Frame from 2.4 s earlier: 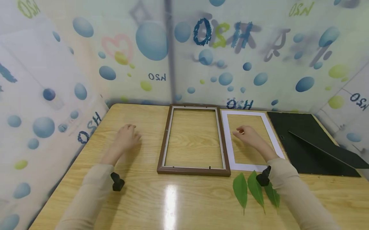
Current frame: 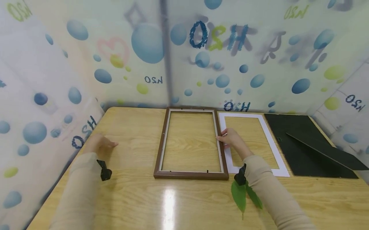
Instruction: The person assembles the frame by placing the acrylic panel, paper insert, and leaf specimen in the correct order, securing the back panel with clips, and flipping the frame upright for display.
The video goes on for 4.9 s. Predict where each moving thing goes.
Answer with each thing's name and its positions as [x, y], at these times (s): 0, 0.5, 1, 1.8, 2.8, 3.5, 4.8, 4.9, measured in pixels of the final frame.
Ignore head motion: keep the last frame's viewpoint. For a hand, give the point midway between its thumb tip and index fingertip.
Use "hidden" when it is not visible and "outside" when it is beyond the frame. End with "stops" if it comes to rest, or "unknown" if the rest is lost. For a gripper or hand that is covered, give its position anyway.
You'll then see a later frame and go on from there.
clear acrylic panel: [133, 139] [131, 137] [131, 137] [128, 137] [128, 137] [130, 136] [147, 133] [149, 133]
left hand: [105, 142] [104, 143] [104, 141] [100, 142] [99, 141] [102, 140] [120, 138] [121, 137]

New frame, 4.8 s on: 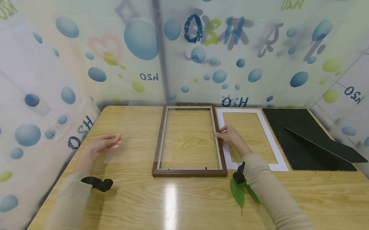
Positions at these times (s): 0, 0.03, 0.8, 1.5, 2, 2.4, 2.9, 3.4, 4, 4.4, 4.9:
clear acrylic panel: [144, 132] [145, 132] [163, 132] [179, 135] [187, 135] [189, 135] stops
left hand: [116, 137] [117, 137] [135, 136] [149, 137] [157, 136] [159, 136] [159, 137] [161, 138] [162, 141] [161, 143] [160, 132]

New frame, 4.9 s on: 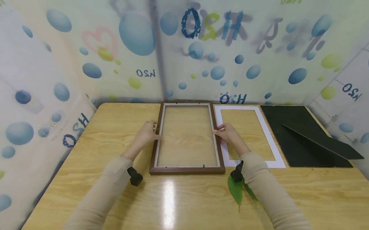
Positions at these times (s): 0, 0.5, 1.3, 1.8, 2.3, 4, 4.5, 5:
white paper mat insert: [246, 134] [246, 134] [246, 134] [246, 134] [246, 136] [249, 130] [253, 126] [244, 128]
right hand: [211, 130] [213, 130] [217, 130] [241, 131] [265, 138] [272, 128] [276, 123] unknown

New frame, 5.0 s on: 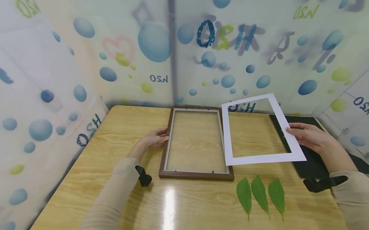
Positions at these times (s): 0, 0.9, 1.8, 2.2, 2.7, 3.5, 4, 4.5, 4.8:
white paper mat insert: [255, 135] [240, 138] [224, 140] [213, 138] [203, 138] [197, 139] stops

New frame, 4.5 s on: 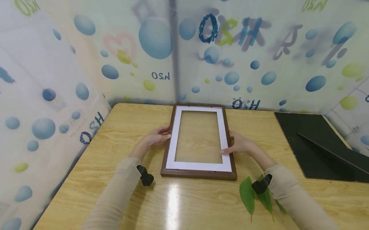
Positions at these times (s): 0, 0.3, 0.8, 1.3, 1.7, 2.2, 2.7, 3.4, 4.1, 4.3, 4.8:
left hand: [168, 132] [167, 132] [167, 131] [168, 130] [168, 130] [167, 131] [167, 130] [168, 130] [204, 163] stops
right hand: [222, 141] [222, 150] [218, 157] [214, 164] [214, 162] [213, 162] [212, 161] [214, 163] [215, 162] [215, 162] [218, 168]

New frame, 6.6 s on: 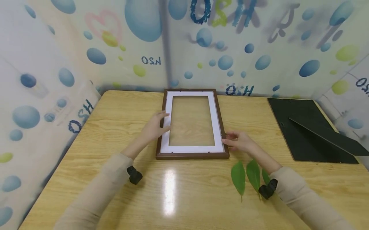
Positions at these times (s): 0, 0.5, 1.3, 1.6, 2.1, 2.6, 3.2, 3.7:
green leaf: [238, 177] [238, 177] [238, 177] [238, 177] [239, 179] [237, 174] [229, 150] [209, 128]
left hand: [169, 122] [161, 121] [164, 121] stops
right hand: [221, 136] [220, 138] [224, 143] [230, 156] [236, 171] [240, 165] [228, 140] [206, 121]

